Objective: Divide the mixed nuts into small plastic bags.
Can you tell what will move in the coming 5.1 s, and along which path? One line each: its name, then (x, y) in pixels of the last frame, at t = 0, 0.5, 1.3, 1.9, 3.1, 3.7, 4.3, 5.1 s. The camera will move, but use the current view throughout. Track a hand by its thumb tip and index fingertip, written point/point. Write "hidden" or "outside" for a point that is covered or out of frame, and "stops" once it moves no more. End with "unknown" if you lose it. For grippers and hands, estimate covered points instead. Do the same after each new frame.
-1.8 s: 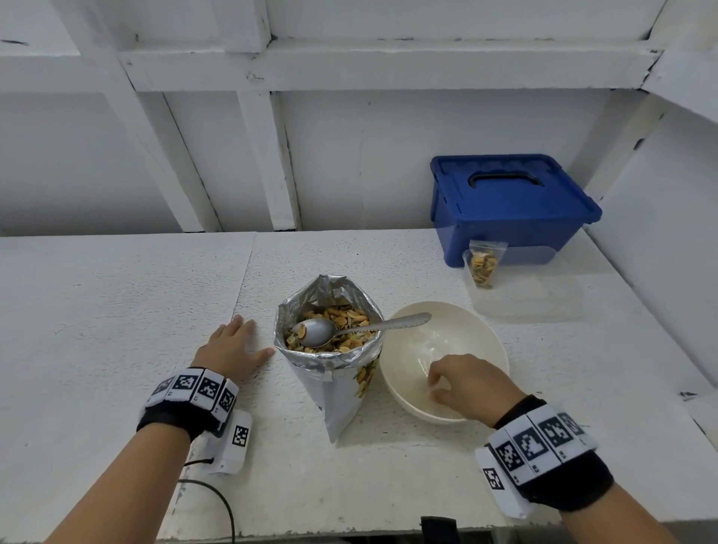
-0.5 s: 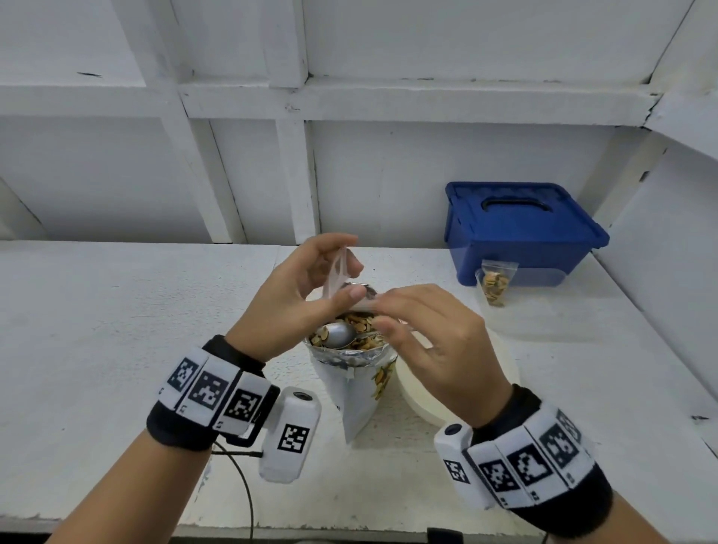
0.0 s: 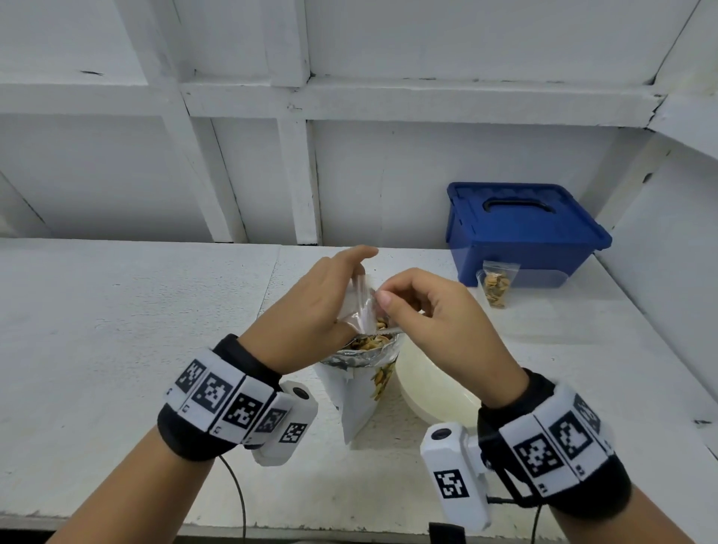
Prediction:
metal spoon: (381, 331) (381, 331) (381, 331) hidden (392, 303) (393, 313) (410, 283) (395, 287)
small clear zip bag: (360, 305) (364, 302) (352, 292) (354, 297) (311, 304) (312, 306) (322, 313) (308, 303)
left hand: (356, 318)/(373, 250) (398, 339)/(382, 250) (391, 318)/(366, 264) (388, 324)/(364, 263) (346, 309)/(327, 278) (340, 319)/(327, 280) (342, 331)/(339, 290) (333, 310)/(323, 277)
right hand: (378, 294)/(369, 300) (373, 299)/(359, 293) (385, 286)/(356, 286) (379, 293)/(342, 291) (388, 298)/(381, 307) (432, 280)/(417, 297) (464, 247)/(446, 263) (424, 264)/(409, 269)

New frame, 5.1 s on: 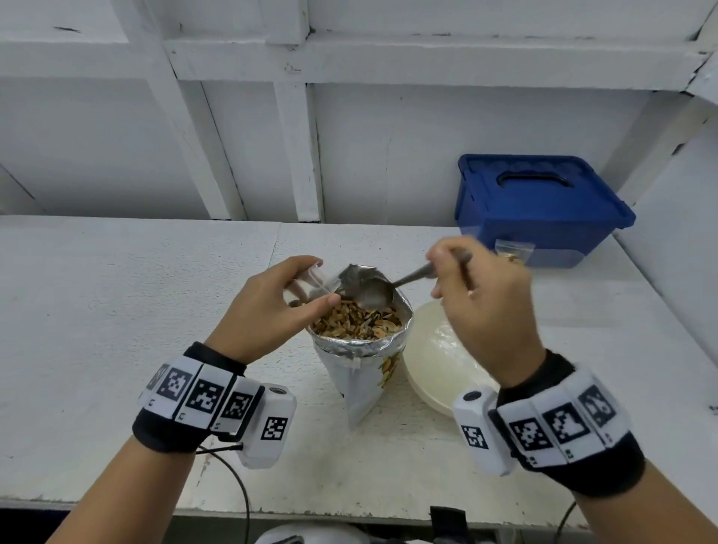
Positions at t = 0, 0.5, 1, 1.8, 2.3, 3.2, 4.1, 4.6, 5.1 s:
metal spoon: (411, 277) (401, 306) (409, 302) (425, 269) (409, 254) (397, 247) (396, 313) (413, 298) (435, 264)
small clear zip bag: (311, 288) (314, 293) (308, 294) (335, 292) (340, 291) (328, 283) (307, 291) (303, 291) (323, 293)
left hand: (337, 296)/(326, 260) (355, 301)/(334, 267) (344, 303)/(329, 266) (364, 315)/(358, 265) (368, 309)/(360, 266) (359, 295)/(342, 259) (340, 291)/(330, 267) (334, 294)/(327, 266) (344, 307)/(334, 264)
right hand: (440, 248)/(422, 253) (418, 276)/(405, 293) (451, 264)/(436, 284) (484, 228)/(464, 245) (450, 204)/(433, 226) (444, 206)/(422, 212) (416, 286)/(402, 298) (464, 260)/(447, 279) (500, 225)/(480, 241)

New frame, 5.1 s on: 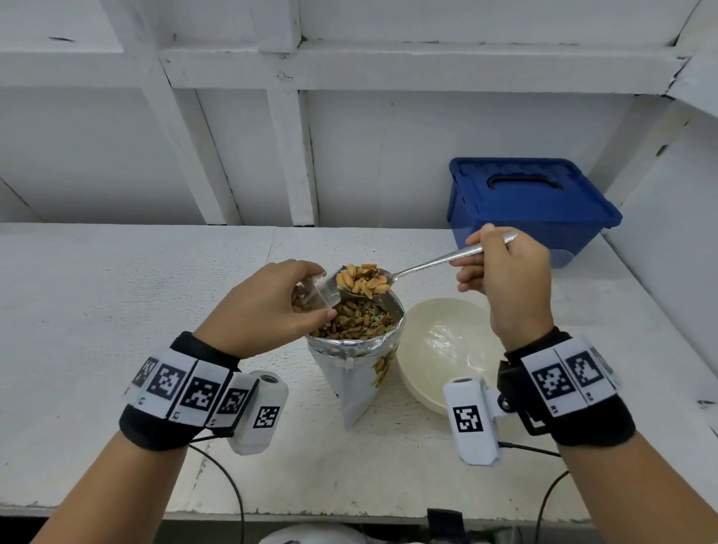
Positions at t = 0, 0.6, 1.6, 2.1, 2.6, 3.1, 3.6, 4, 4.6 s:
metal spoon: (426, 265) (392, 236) (387, 309) stops
small clear zip bag: (316, 294) (324, 282) (306, 245) (354, 248) (366, 255) (535, 227) (510, 263) (509, 270) (509, 270)
left hand: (337, 307)/(327, 266) (356, 293)/(335, 257) (323, 224)/(304, 211) (350, 232)/(348, 215) (328, 217)/(337, 237) (283, 313)/(279, 300) (292, 341)/(276, 309) (292, 344)/(279, 309) (295, 341)/(281, 313)
right hand: (487, 225)/(468, 241) (432, 183)/(414, 204) (402, 257)/(414, 241) (348, 274)/(359, 256) (383, 230)/(376, 225) (542, 223)/(533, 227) (521, 267)/(516, 266) (526, 266)/(546, 245) (454, 360)/(446, 326)

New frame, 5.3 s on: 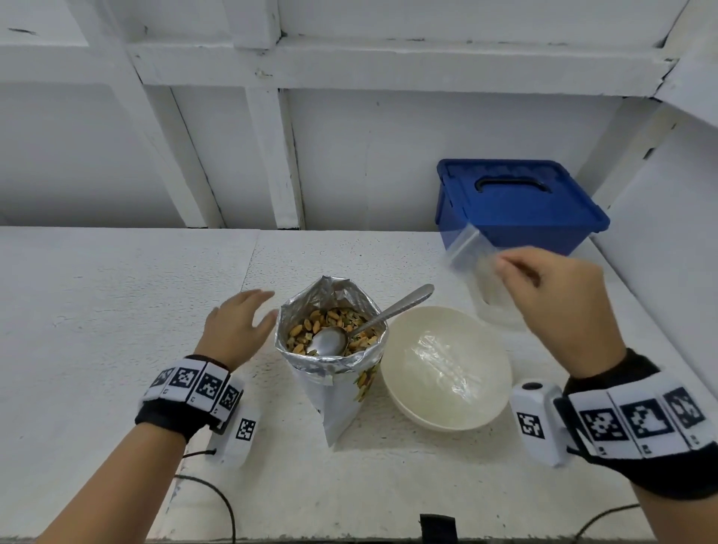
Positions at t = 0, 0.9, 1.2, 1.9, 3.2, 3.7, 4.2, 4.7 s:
small clear zip bag: (476, 260) (349, 314) (344, 276) (341, 290) (330, 290) (286, 310) (286, 311) (267, 301)
left hand: (274, 311)/(271, 289) (343, 285)/(344, 295) (373, 313)/(355, 223) (374, 321)/(353, 252) (358, 307)/(353, 256) (310, 324)/(308, 290) (317, 329)/(308, 288) (307, 315)/(290, 273)
right hand: (499, 260)/(494, 257) (357, 281)/(348, 277) (355, 266)/(366, 269) (356, 267)/(365, 260) (372, 268)/(362, 257) (387, 293)/(379, 304) (350, 307)/(346, 320) (400, 274)/(382, 297)

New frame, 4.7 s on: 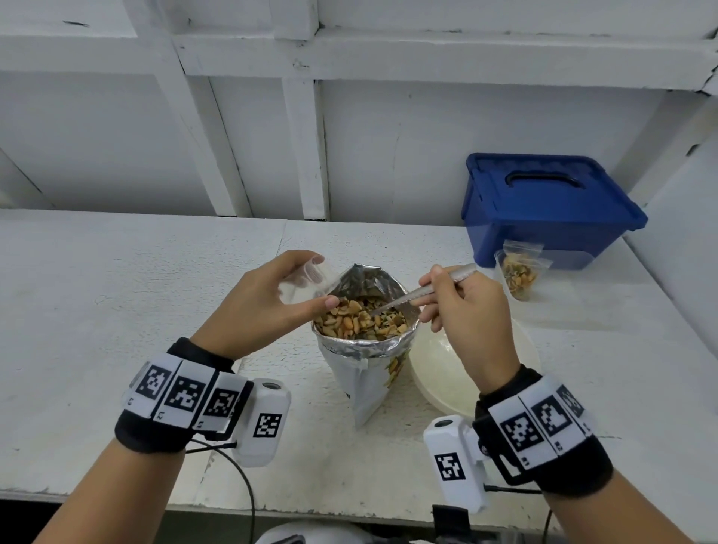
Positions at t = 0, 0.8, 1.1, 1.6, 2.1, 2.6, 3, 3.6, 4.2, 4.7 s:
metal spoon: (406, 297) (431, 270) (419, 259) (441, 246) (396, 316) (415, 307) (440, 287) (428, 263) (444, 232) (395, 314)
small clear zip bag: (306, 283) (344, 293) (352, 293) (317, 277) (320, 286) (311, 291) (320, 298) (338, 291) (313, 279) (311, 287)
left hand: (345, 298)/(328, 258) (370, 322)/(360, 270) (383, 321)/(368, 271) (351, 289)/(330, 254) (350, 302)/(337, 271) (343, 307)/(332, 270) (346, 318)/(336, 272) (375, 312)/(358, 261) (347, 285)/(328, 256) (343, 291)/(331, 264)
right hand: (436, 262)/(417, 283) (475, 233)/(456, 253) (444, 217)/(427, 240) (470, 212)/(449, 225) (398, 292)/(394, 313) (449, 269)/(430, 291) (486, 252)/(464, 273) (466, 221)/(445, 246) (488, 203)/(464, 206) (404, 294)/(396, 309)

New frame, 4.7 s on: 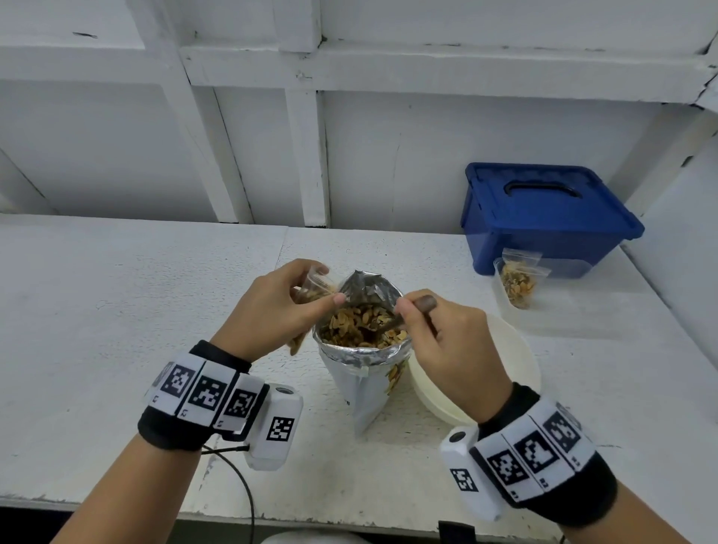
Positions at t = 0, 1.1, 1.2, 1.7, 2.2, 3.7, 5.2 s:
metal spoon: (395, 321) (450, 270) (441, 268) (409, 245) (419, 294) (402, 315) (402, 315)
small clear zip bag: (312, 294) (327, 302) (331, 301) (341, 291) (314, 277) (476, 227) (525, 293)
left hand: (344, 298)/(332, 271) (350, 319)/(343, 277) (360, 319)/(349, 275) (372, 311)/(358, 274) (336, 264)/(326, 246) (309, 269)/(309, 272) (295, 349)/(290, 314)
right hand: (404, 301)/(396, 316) (503, 233)/(479, 254) (495, 228)/(471, 250) (439, 190)/(425, 222) (444, 262)/(439, 271) (517, 191)/(504, 191) (459, 377)/(461, 328)

